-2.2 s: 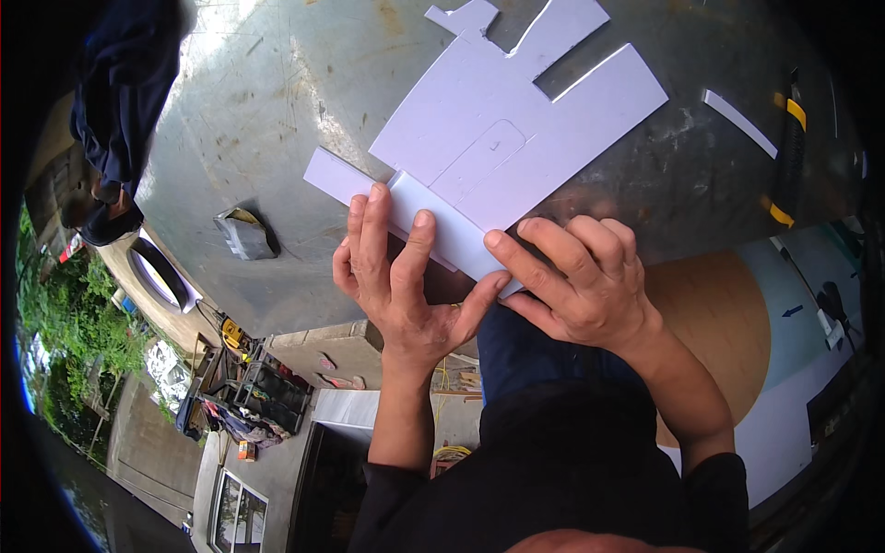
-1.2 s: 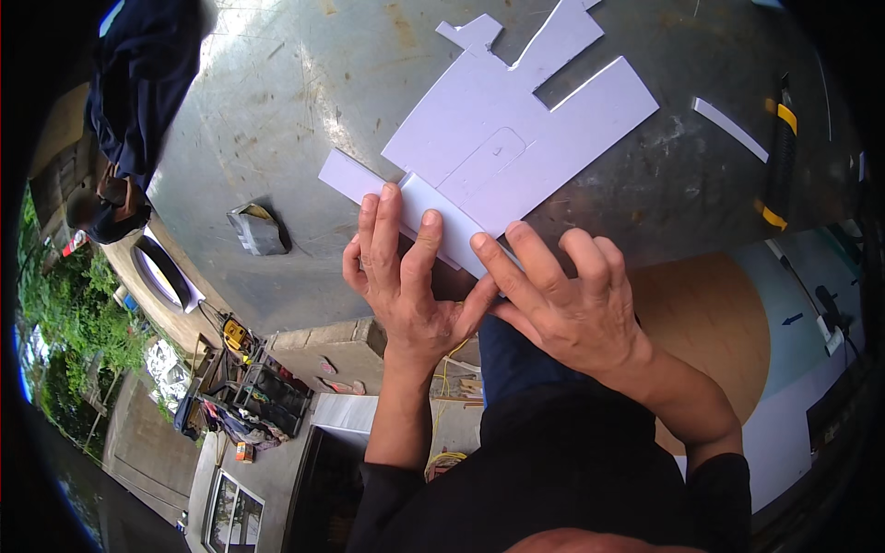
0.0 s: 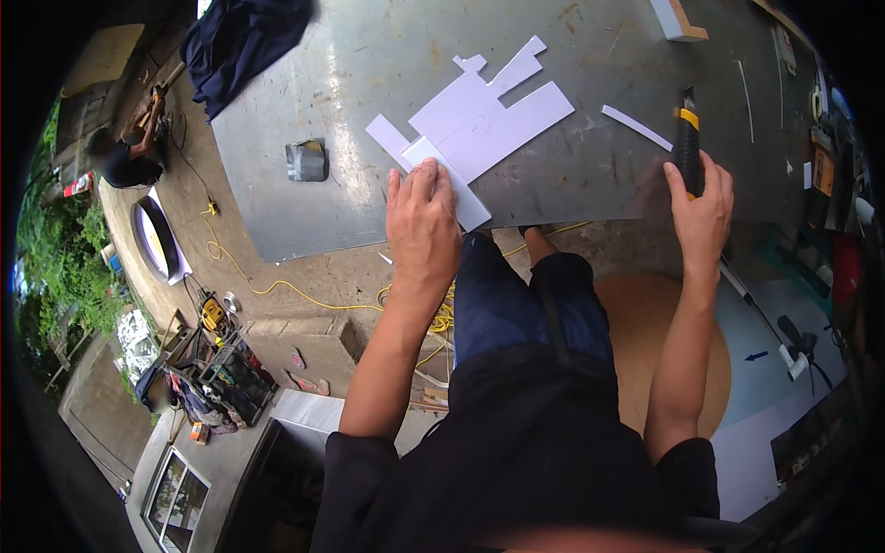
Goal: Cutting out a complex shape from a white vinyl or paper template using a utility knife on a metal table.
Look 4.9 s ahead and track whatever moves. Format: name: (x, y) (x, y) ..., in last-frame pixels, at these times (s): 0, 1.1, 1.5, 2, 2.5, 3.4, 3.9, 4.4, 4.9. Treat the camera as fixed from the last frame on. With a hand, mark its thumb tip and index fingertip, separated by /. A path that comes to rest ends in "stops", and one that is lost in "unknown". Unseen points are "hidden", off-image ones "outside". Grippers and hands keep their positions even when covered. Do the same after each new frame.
black and yellow utility knife: (689, 149) (536, 190) (491, 198) (479, 195) (477, 196) (482, 210) (478, 200) stops
right hand: (671, 165)/(703, 150) (542, 216)/(547, 174) (516, 237)/(498, 180) (509, 241)/(482, 184) (506, 247)/(479, 189) (504, 253)/(472, 190) (502, 247)/(473, 196) stops

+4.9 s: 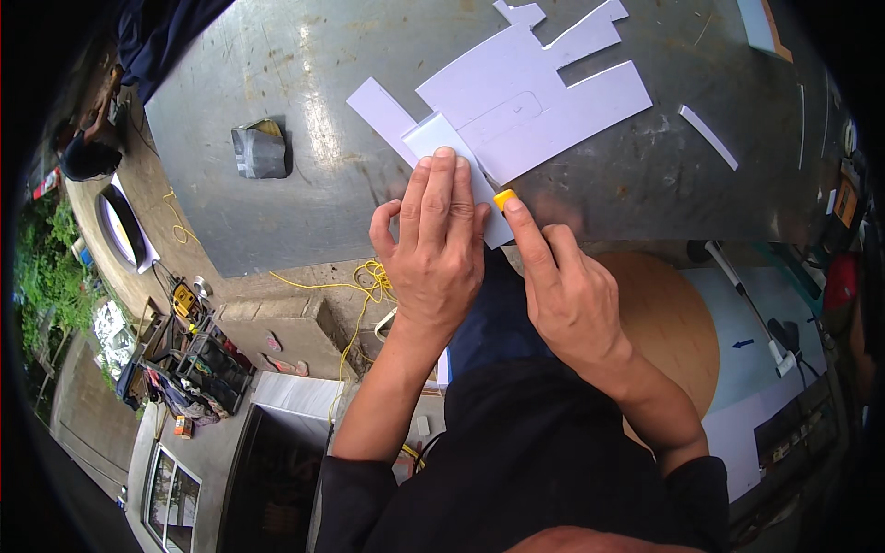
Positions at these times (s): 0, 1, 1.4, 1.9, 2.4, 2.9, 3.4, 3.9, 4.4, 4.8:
black and yellow utility knife: (510, 209) (504, 207) (497, 199) (501, 195) (513, 212) (520, 222) (525, 225) (547, 244) (512, 201) (509, 201)
right hand: (535, 260)/(509, 199) (534, 267)/(503, 198) (533, 275)/(501, 188) (538, 272)/(512, 185) (547, 285)/(521, 204) (552, 291)/(531, 217) (556, 294)/(533, 219) (569, 305)/(549, 233) (541, 263)/(517, 191) (538, 262)/(513, 191)

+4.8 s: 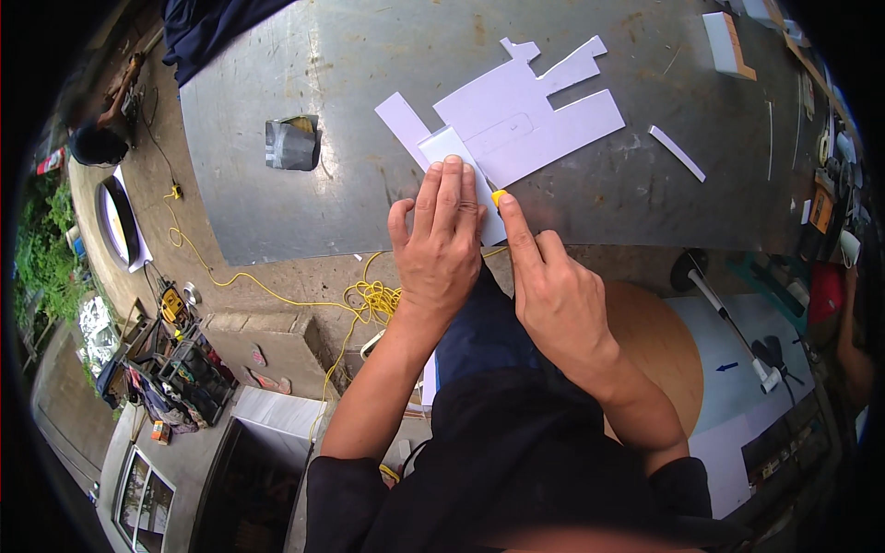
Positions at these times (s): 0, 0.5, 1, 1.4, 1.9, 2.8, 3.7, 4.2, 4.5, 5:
black and yellow utility knife: (503, 207) (503, 206) (503, 206) (500, 207) (496, 204) (503, 217) (512, 226) (515, 228) stops
right hand: (527, 263)/(507, 197) (525, 261)/(506, 196) (526, 262)/(506, 196) (521, 257)/(504, 197) (521, 264)/(502, 193) (531, 280)/(511, 209) (540, 290)/(518, 220) (545, 290)/(521, 221) stops

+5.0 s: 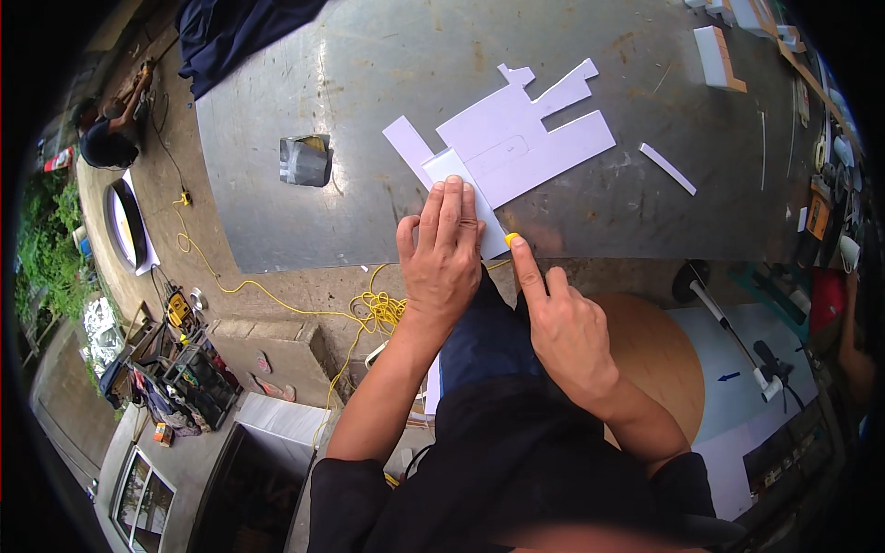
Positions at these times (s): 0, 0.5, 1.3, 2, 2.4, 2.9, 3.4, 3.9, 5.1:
black and yellow utility knife: (516, 246) (522, 257) (502, 221) (501, 220) (500, 222) (491, 219) (495, 225) (507, 242) (503, 221)
right hand: (543, 300)/(518, 238) (547, 306)/(524, 245) (529, 275)/(505, 214) (527, 275)/(506, 213) (525, 277)/(503, 214) (513, 280)/(497, 210) (521, 287)/(504, 218) (537, 302)/(515, 234) (521, 270)/(507, 212)

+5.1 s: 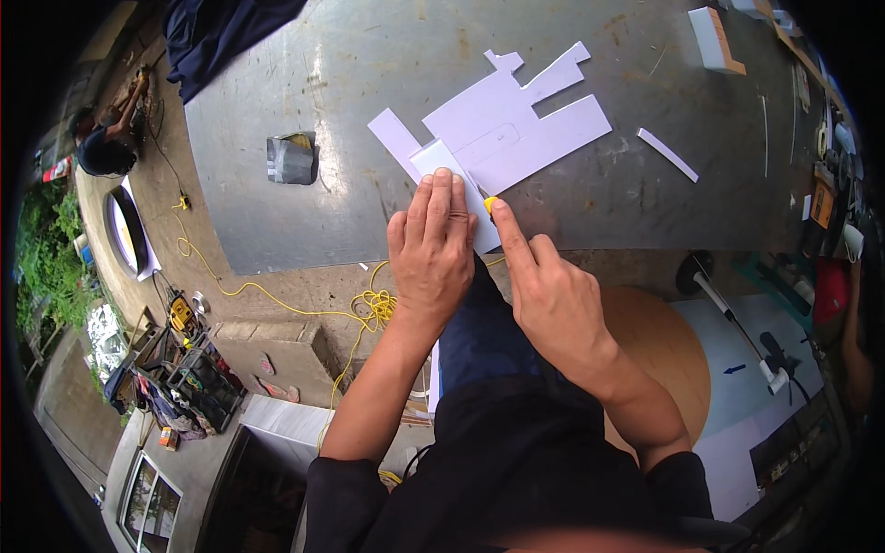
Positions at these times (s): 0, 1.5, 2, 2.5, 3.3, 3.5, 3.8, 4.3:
black and yellow utility knife: (496, 213) (502, 235) (514, 206) (487, 213) (491, 220) (501, 234) (517, 240) (484, 209)
right hand: (518, 264)/(501, 203) (533, 296)/(509, 226) (541, 273)/(520, 198) (517, 271)/(492, 204) (518, 281)/(500, 214) (527, 290)/(510, 227) (538, 299)/(521, 233) (514, 265)/(493, 198)

